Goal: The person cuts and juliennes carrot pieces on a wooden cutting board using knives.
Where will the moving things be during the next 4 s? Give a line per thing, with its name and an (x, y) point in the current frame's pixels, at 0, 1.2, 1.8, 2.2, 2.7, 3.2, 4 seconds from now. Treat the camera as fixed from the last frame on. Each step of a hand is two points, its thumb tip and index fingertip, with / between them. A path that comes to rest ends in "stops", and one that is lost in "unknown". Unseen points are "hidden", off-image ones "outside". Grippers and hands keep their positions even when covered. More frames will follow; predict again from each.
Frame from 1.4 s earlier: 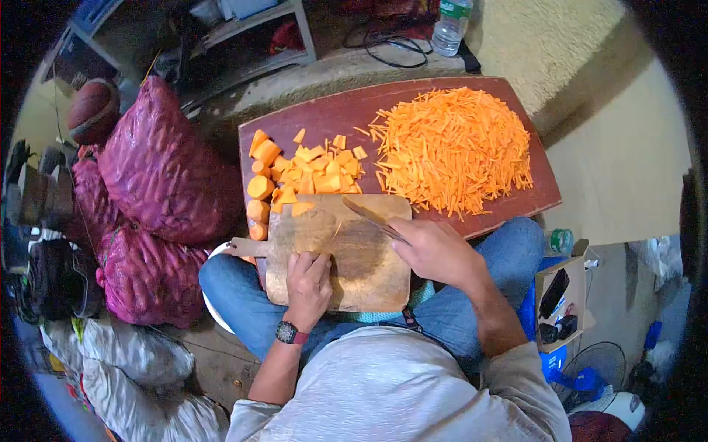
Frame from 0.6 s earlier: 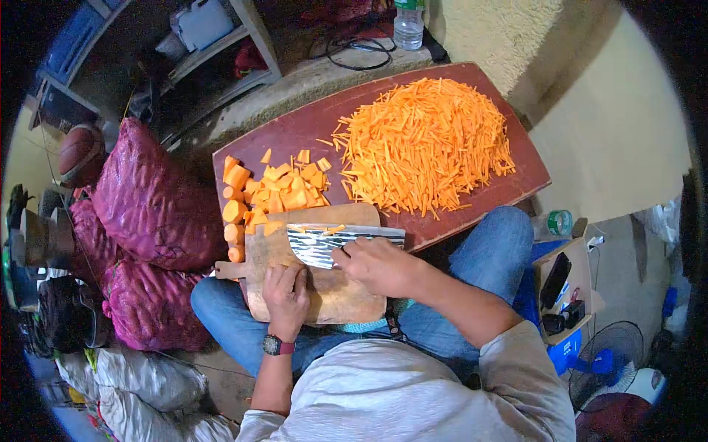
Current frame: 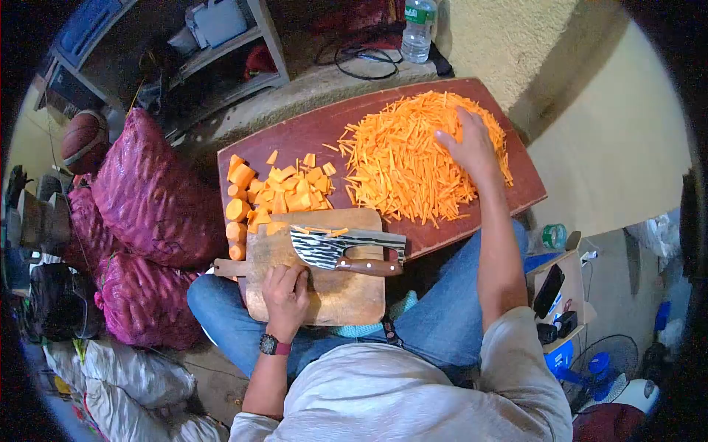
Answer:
right hand: (445, 134)/(464, 111) (461, 126)/(479, 109) (415, 157)/(403, 143) (470, 129)/(473, 124) (465, 132)/(467, 132) (459, 145)/(464, 140) (480, 138)/(482, 135)

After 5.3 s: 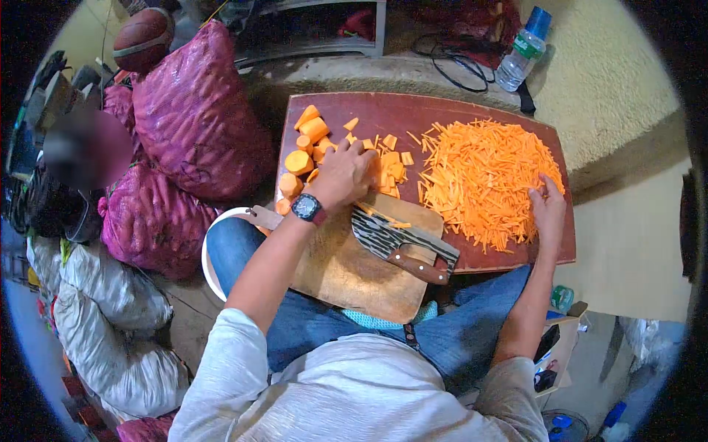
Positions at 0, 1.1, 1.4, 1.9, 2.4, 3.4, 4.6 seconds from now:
left hand: (366, 179)/(372, 155) (367, 197)/(373, 190) (354, 224)/(364, 215) stops
right hand: (533, 188)/(539, 180) (522, 180)/(529, 171) (532, 177)/(534, 170) (539, 174)/(540, 166) (533, 178)/(537, 173) (538, 181)/(541, 184) (534, 176)/(535, 184)

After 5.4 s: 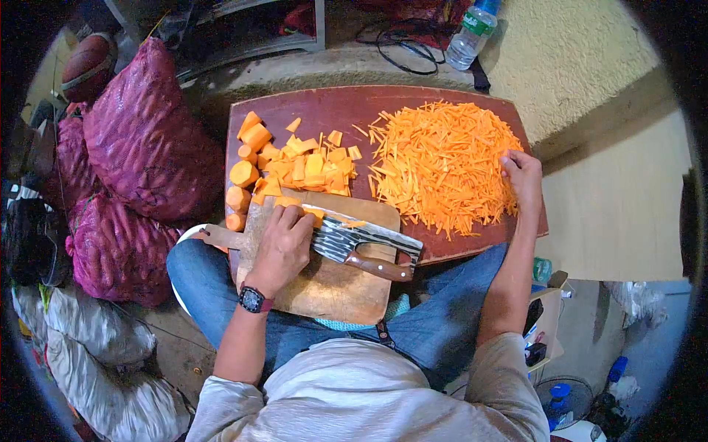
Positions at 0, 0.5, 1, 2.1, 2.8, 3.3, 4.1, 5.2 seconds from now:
right hand: (502, 160)/(503, 159) (500, 155)/(499, 149) (504, 176)/(509, 174) (499, 165)/(498, 161) outside outside/(467, 438) (413, 210)/(402, 212) (363, 278)/(373, 255)

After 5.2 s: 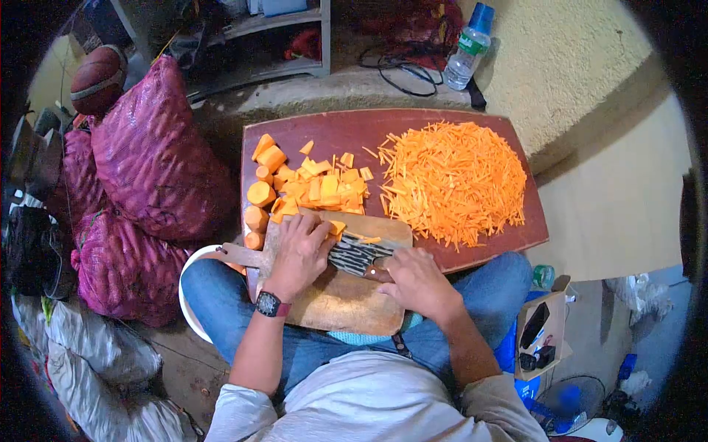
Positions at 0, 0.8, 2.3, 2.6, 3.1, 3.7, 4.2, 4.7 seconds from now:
striped cleaver with wooden handle: (366, 255) (381, 273) (409, 241) (396, 247) (389, 240) stops
left hand: (331, 241)/(328, 230) (334, 235)/(329, 225) (351, 223)/(350, 203) (329, 211)/(322, 197) (319, 197)/(317, 194) (313, 201)/(318, 185) (323, 198)/(316, 191) (332, 223)/(328, 216)
right hand: (381, 291)/(389, 269) (400, 317)/(405, 297) (425, 281)/(432, 251) (412, 289)/(413, 261) (408, 275)/(410, 258) stops

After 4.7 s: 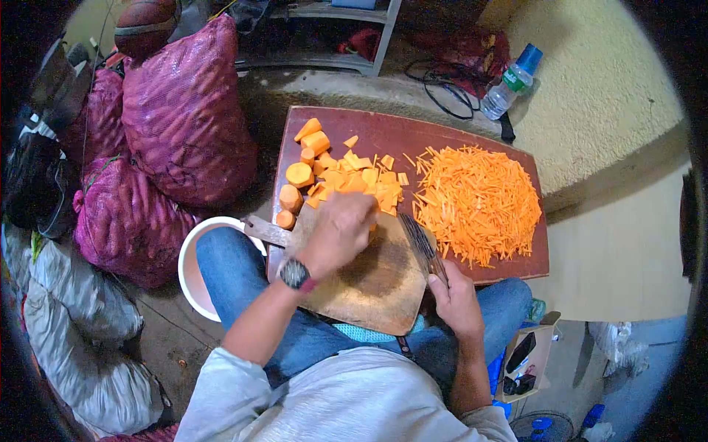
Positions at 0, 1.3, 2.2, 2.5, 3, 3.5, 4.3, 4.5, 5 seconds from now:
striped cleaver with wooden handle: (420, 242) (401, 278) (387, 273) (384, 274) (381, 272) (383, 274) (370, 264) stops
small stack of carrot slices: (372, 227) (381, 273) (381, 273) (381, 272) (386, 278) (384, 278) (378, 273) stops
left hand: (375, 218)/(373, 210) (367, 287)/(380, 272) (370, 296)/(377, 281) (370, 295)/(378, 280) (370, 296)/(376, 282) stops
right hand: (432, 276)/(435, 265) (420, 319)/(421, 297) (407, 314)/(409, 289) (406, 316)/(406, 293) (402, 313)/(402, 287) (406, 318)/(405, 293) (395, 305)/(393, 280) (401, 313)/(401, 290) (392, 304)/(391, 281)

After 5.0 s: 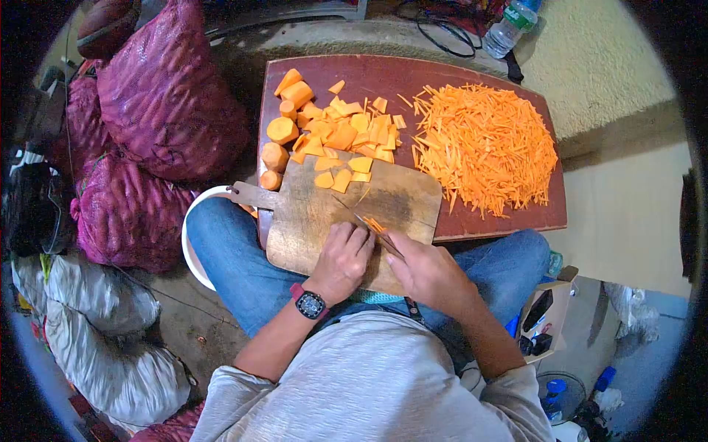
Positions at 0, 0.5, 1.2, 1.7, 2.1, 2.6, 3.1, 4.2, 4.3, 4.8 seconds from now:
striped cleaver with wooden handle: (365, 223) (370, 226) (367, 226) (401, 226) (408, 242) (409, 239) (406, 240) (402, 239) (401, 239) (393, 241)
small stack of carrot slices: (375, 228) (377, 228) (377, 228) (380, 230) (383, 229) (386, 229) (384, 227) (379, 224) (378, 224) (398, 235)
left hand: (367, 258)/(370, 235) (364, 257)/(366, 234) (366, 259)/(364, 235) (362, 258)/(368, 234) (379, 260)/(390, 237) (379, 258)/(389, 236) (378, 261)/(391, 235) (380, 257)/(388, 236) (380, 257)/(387, 237) (366, 241)/(370, 234)
right hand: (392, 265)/(391, 238) (398, 269)/(396, 242) (396, 269)/(394, 244) (428, 266)/(424, 244) (434, 281)/(432, 258) (434, 281)/(432, 257) (431, 280)/(430, 257) (426, 281)/(428, 259) (425, 280)/(426, 261) (422, 288)/(422, 259)

